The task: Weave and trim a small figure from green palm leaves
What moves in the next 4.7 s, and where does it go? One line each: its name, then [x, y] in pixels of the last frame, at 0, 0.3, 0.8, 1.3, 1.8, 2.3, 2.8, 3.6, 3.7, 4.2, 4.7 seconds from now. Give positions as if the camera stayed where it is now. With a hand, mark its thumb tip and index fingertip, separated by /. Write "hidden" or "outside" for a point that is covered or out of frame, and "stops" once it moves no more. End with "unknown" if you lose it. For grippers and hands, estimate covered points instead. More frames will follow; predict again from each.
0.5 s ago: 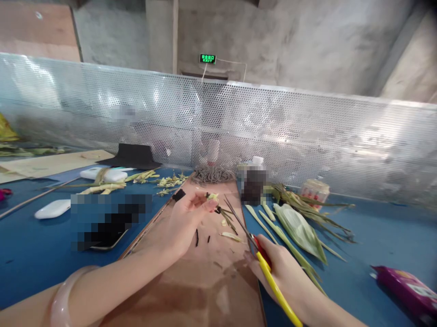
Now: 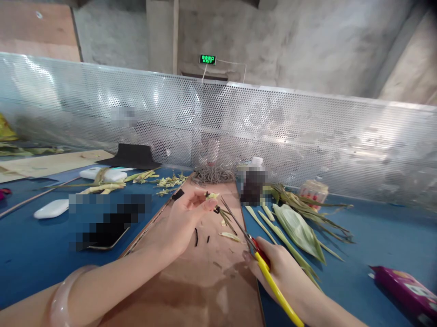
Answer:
scissors with red and yellow handles: [254, 247] [253, 248] [253, 251] [256, 246] [255, 247] [254, 241] [256, 234] stops
right hand: [246, 259]/[256, 267] [246, 259]/[257, 267] [243, 257]/[257, 274] [245, 259]/[253, 268] [251, 263]/[254, 257] [259, 253]/[260, 245] [265, 245]/[266, 237] [260, 238]/[268, 235] [260, 239]/[268, 235] [262, 239]/[270, 238] [257, 241]/[270, 244]

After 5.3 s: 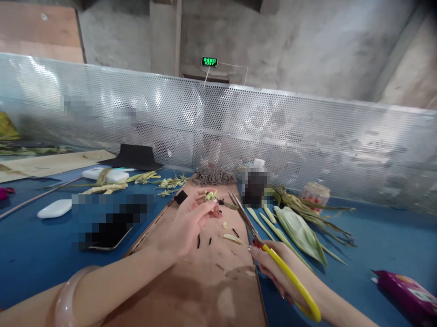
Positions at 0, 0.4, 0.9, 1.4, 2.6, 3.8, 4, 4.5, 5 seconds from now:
scissors with red and yellow handles: [257, 241] [256, 245] [255, 246] [256, 246] [255, 249] [262, 244] [260, 250] stops
right hand: [248, 248]/[258, 265] [244, 256]/[257, 273] [244, 256]/[256, 273] [246, 259]/[256, 272] [248, 264]/[255, 275] [252, 251]/[257, 267] [249, 259]/[255, 272] [248, 263]/[257, 275] [249, 260]/[260, 271]

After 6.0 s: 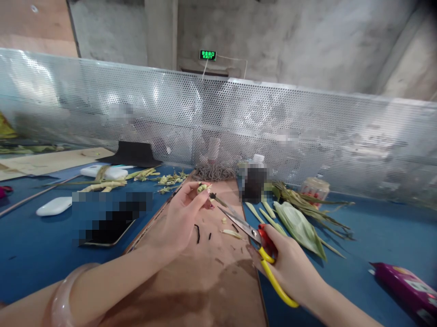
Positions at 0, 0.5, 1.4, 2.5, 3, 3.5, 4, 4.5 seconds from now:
scissors with red and yellow handles: [259, 240] [259, 232] [260, 231] [260, 229] [261, 230] [261, 231] stops
small woven palm leaf figure: [204, 190] [203, 189] [204, 190] [208, 195] [207, 194] [208, 195] [211, 197] [212, 198]
left hand: [208, 192]/[208, 188] [208, 192]/[207, 187] [209, 193]/[207, 189] [213, 197]/[210, 198] [213, 197]/[209, 198] [213, 198]/[211, 199] [216, 200]/[213, 203] [217, 200]/[214, 203]
right hand: [252, 248]/[265, 250] [262, 245]/[264, 239] [263, 243]/[268, 239] [261, 238]/[270, 237] [262, 238]/[269, 237] [265, 240]/[270, 239] [263, 242]/[268, 240] [264, 243]/[267, 240]

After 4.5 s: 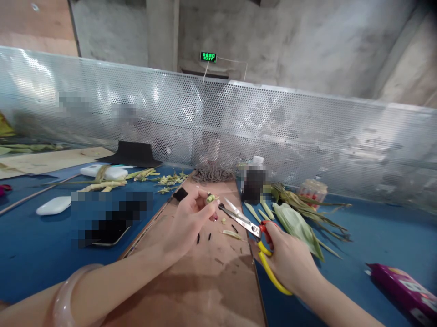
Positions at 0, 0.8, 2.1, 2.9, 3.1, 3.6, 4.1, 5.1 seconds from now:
scissors with red and yellow handles: [259, 233] [258, 235] [257, 236] [264, 230] [261, 235] [260, 227] [262, 223] [265, 237]
small woven palm leaf figure: [212, 199] [213, 202] [216, 204] [214, 201] [215, 203] [221, 206] [220, 204] [174, 180]
left hand: [218, 201]/[215, 204] [219, 203]/[216, 207] [222, 208]/[217, 210] [215, 203]/[220, 199] [216, 205]/[217, 204] [222, 210]/[225, 205] [222, 207]/[222, 202] [175, 177]/[175, 179]
right hand: [263, 244]/[266, 241] [261, 243]/[264, 241] [265, 247]/[264, 242] [251, 235]/[258, 242] [247, 240]/[255, 248] [246, 237]/[256, 245] [255, 230]/[262, 234] [215, 203]/[204, 202]

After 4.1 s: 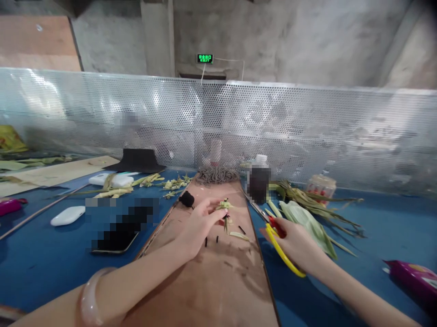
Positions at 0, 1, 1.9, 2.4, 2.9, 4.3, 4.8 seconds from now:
scissors with red and yellow handles: [269, 223] [278, 237] stops
small woven palm leaf figure: [225, 206] [178, 184] [190, 189] [195, 192] [173, 174] [182, 179] [189, 184]
black yarn bundle with loose tail: [186, 199] [186, 199] [193, 201] [186, 215] [176, 201] [179, 203] hidden
pale palm leaf offcut strip: [239, 236] [239, 236] [239, 236] [239, 236] [239, 236] [239, 236] [241, 263]
left hand: [227, 209]/[227, 203] [179, 181]/[179, 183] [189, 188]/[189, 189] [197, 191]/[199, 191] [173, 175]/[176, 173] [179, 180]/[181, 180] [189, 187]/[189, 187]
right hand: [263, 231]/[270, 234] [220, 204]/[209, 204] [198, 204]/[198, 205] [214, 242]/[216, 246] [199, 212]/[198, 215] [215, 209]/[220, 214] [243, 260]/[249, 268]

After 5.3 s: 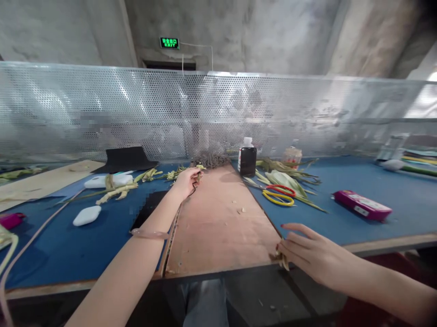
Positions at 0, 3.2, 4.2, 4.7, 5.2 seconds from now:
right hand: [289, 255]/[279, 257] [271, 235]/[272, 238] [273, 251]/[271, 254] [263, 237]/[260, 238] [224, 226]/[228, 225]

